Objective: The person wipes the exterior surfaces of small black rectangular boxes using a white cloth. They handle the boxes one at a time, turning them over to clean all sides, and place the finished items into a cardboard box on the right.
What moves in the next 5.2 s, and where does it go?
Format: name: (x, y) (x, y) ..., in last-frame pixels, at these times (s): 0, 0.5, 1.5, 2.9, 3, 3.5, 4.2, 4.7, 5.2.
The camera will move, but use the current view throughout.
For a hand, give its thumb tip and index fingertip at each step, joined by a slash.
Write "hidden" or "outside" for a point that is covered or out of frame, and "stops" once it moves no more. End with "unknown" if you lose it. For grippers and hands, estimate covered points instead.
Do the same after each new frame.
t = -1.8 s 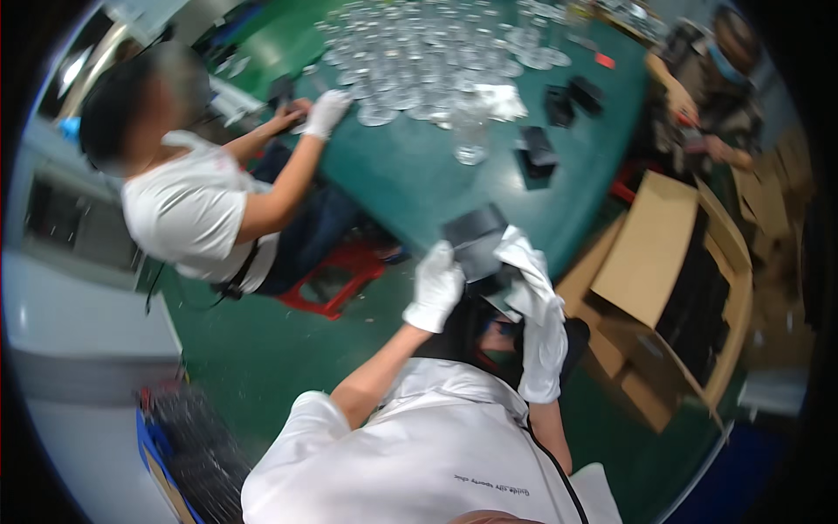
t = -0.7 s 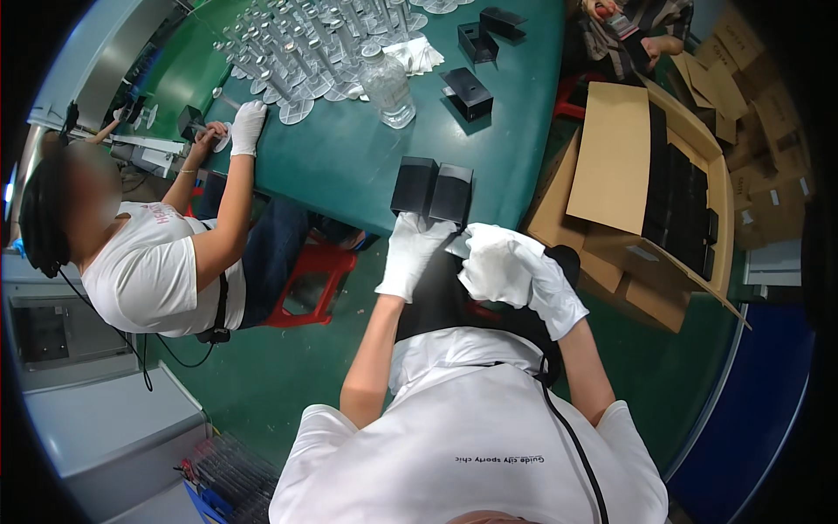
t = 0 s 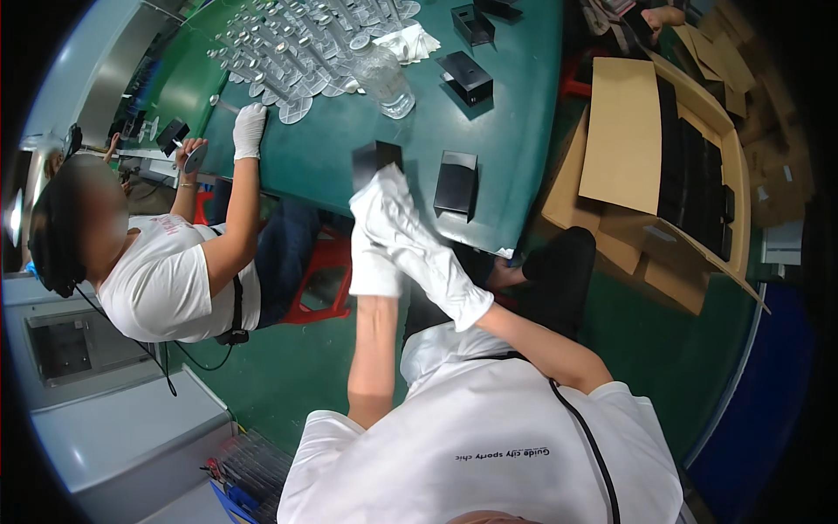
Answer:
white wiping cloth: (382, 199) (528, 194) (488, 219) (543, 142) (501, 136) (572, 155) (541, 198) (537, 133) (471, 213)
small black box: (456, 182) (456, 182) (385, 156) (369, 160) stops
small black box: (466, 77) (466, 77) (466, 77) (477, 147) (481, 147) (500, 147) (517, 138) (521, 174) (411, 136)
left hand: (365, 202)/(389, 194) (431, 224)/(448, 221) (395, 179)/(405, 174) (484, 180)/(484, 169) (472, 184)/(477, 175) (477, 153)/(477, 149) (505, 175)/(504, 174) (510, 204)/(519, 197) (411, 166)/(411, 156)
right hand: (394, 257)/(381, 223) (575, 175)/(540, 162) (510, 217)/(494, 193) (487, 148)/(498, 120) (452, 174)/(458, 151) (594, 138)/(591, 121) (586, 180)/(557, 164) (535, 158)/(535, 129) (496, 200)/(471, 176)

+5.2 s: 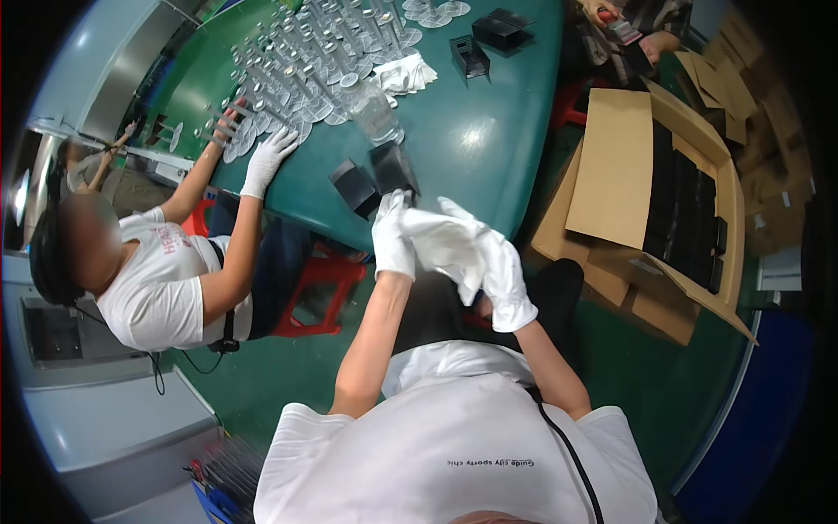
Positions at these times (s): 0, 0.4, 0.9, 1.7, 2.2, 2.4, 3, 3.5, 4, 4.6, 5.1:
white wiping cloth: (445, 249) (532, 255) (519, 276) (505, 179) (527, 234) (532, 180) (513, 256) (497, 181) (447, 239) (514, 246) (527, 251)
small black box: (470, 56) (470, 56) (458, 48) (478, 203) (461, 207) (479, 213) (470, 199) (455, 222) (373, 179) (361, 172) (361, 172)
small black box: (496, 34) (496, 34) (496, 34) (496, 34) (496, 34) (496, 34) (496, 34) (496, 34) (496, 34) (496, 34) (454, 43)
left hand: (396, 198)/(398, 187) (492, 150)/(487, 129) (488, 62)/(464, 67) (460, 206)/(480, 197) (430, 214)/(452, 205) (455, 219)/(465, 215) (472, 232)/(467, 237) (465, 254)/(470, 255) (367, 197)/(369, 196) (488, 68)/(495, 75) (454, 47)/(461, 57)
right hand: (470, 237)/(448, 213) (577, 227)/(538, 214) (558, 250)/(527, 242) (497, 218)/(487, 184) (560, 227)/(535, 222) (531, 216)/(539, 197) (555, 244)/(530, 237) (479, 224)/(473, 193) (482, 252)/(472, 225) (545, 258)/(544, 236) (553, 254)/(544, 240)

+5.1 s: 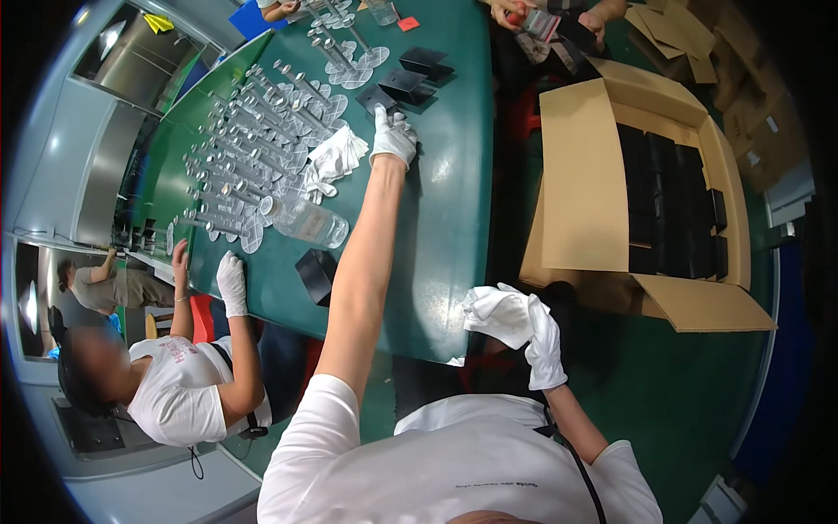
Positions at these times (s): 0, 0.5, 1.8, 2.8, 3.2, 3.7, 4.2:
white wiping cloth: (496, 314) (484, 307) (493, 312) (398, 343) (505, 288) (459, 371) (430, 299)
small black box: (377, 101) (372, 66) (386, 283) (397, 292) (408, 305) (400, 271) (399, 307)
small black box: (407, 88) (407, 88) (421, 288) (430, 298) (439, 313) (408, 319) (424, 343)
left hand: (379, 105)/(389, 113) (371, 70)/(385, 71) (401, 312)/(396, 302) (425, 334)/(421, 328) (433, 331)/(430, 331) (383, 314)/(392, 293) (391, 336)/(395, 339)
right hand: (525, 311)/(514, 296) (515, 309)/(503, 296) (511, 324)/(509, 306) (402, 387)/(380, 371) (500, 295)/(499, 256) (485, 346)/(473, 335) (453, 346)/(438, 315)

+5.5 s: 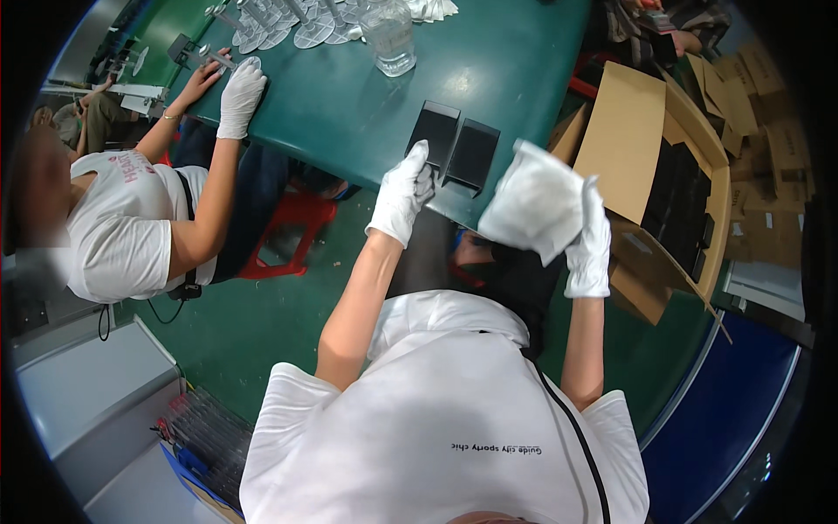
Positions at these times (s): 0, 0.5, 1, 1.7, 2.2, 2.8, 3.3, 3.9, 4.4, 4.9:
white wiping cloth: (533, 202) (397, 149) (526, 205) (463, 150) (566, 127) (538, 204) (519, 159) (428, 134) (454, 210) (450, 208)
small black box: (433, 135) (398, 117) (389, 119) hidden hidden hidden hidden hidden hidden hidden
small black box: (471, 155) (471, 155) (471, 155) (504, 140) (484, 157) (436, 139) (437, 142) (430, 146) (423, 149) (415, 142)
left hand: (421, 141)/(417, 171) (374, 175)/(389, 153) (442, 213)/(451, 202) (497, 199)/(490, 185) (491, 199)/(489, 195) (447, 165)/(448, 177) (425, 164)/(441, 193) (406, 169)/(425, 152) (394, 163)/(403, 183) (382, 161)/(388, 184)
right hand: (593, 178)/(561, 179) (392, 221)/(390, 170) (594, 194)/(557, 186) (450, 200)/(444, 196) (610, 153)/(575, 135) (574, 179)/(551, 184) (554, 147)/(534, 141) (405, 196)/(396, 171) (469, 198)/(474, 178) (465, 205)/(472, 182)

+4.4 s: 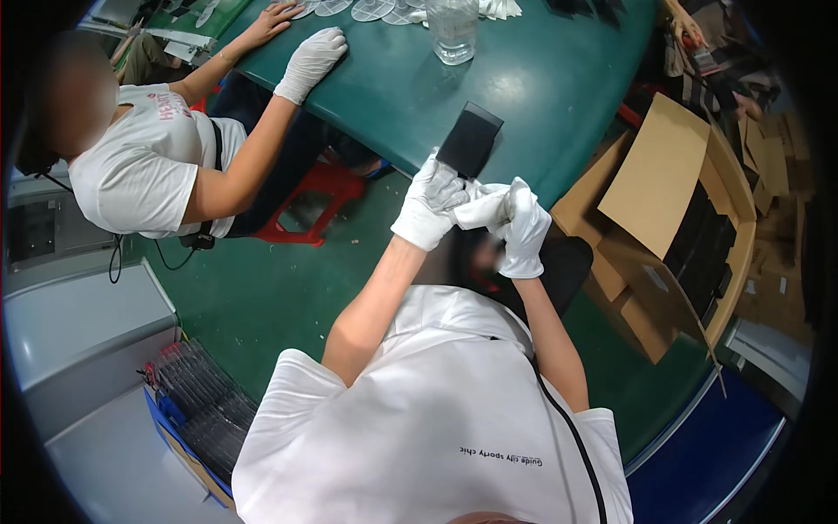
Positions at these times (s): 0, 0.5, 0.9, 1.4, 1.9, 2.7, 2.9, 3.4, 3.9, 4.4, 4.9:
white wiping cloth: (487, 207) (483, 205) (483, 210) (482, 210) (485, 210) (385, 69) (388, 99) (492, 194) (492, 194) (492, 197) (496, 185)
small black box: (469, 140) (461, 132) (389, 80) (386, 79) (387, 79) (394, 75) (395, 74) (389, 81) (366, 61) hidden hidden
left hand: (436, 149)/(443, 170) (424, 145)/(427, 168) (363, 97)/(390, 103) (378, 99)/(395, 103) (380, 98)/(397, 101) (364, 99)/(390, 82) (368, 107)/(392, 101) (367, 109)/(398, 108) (462, 124)/(462, 107) (467, 129)/(464, 118) (487, 107)/(494, 105)
right hand: (504, 198)/(512, 180) (498, 205)/(510, 183) (503, 204)/(513, 191) (519, 196)/(505, 203) (516, 200)/(510, 199) (367, 113)/(357, 95) (406, 137)/(391, 119) (527, 152)/(498, 151) (524, 152)/(499, 150) (529, 154)/(497, 153) (535, 161)/(512, 151)

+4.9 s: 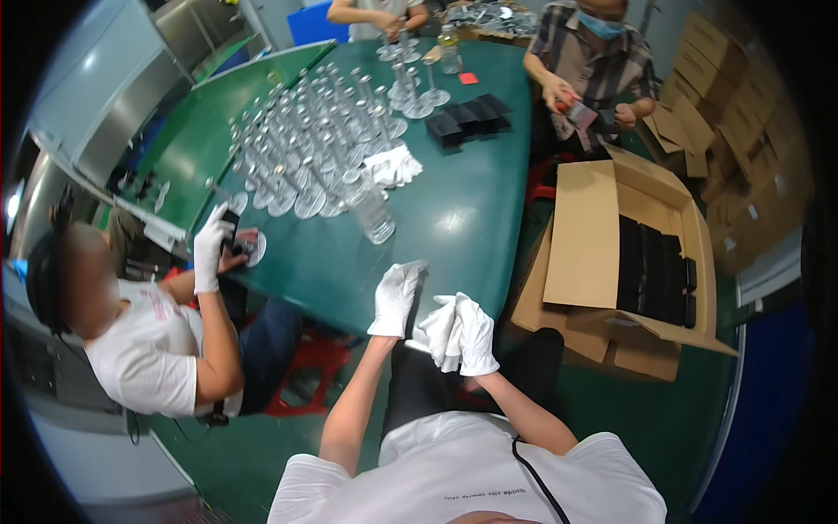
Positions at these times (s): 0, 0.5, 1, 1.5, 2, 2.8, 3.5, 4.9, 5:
white wiping cloth: (440, 331) (456, 317) (468, 314) (468, 311) (460, 317) (458, 320) stops
small black box: (445, 130) (455, 121) (444, 124) (445, 151) (423, 244) (374, 262) (380, 265) (382, 260) (389, 261)
small black box: (463, 122) (472, 117) (450, 136) (471, 170) (449, 249) (448, 259) (448, 259) (413, 274) (418, 269)
left hand: (417, 270)/(423, 264) (455, 144)/(450, 115) (437, 118)/(443, 106) (447, 167)/(459, 155) (409, 260)/(424, 232) (375, 282)/(346, 264) (429, 278)/(421, 245) (403, 276)/(386, 274) (392, 274)/(385, 275)
right hand: (461, 301)/(444, 299) (446, 313)/(445, 303) (457, 311)/(461, 294) (464, 302)/(456, 296) (486, 284)/(459, 289) stops

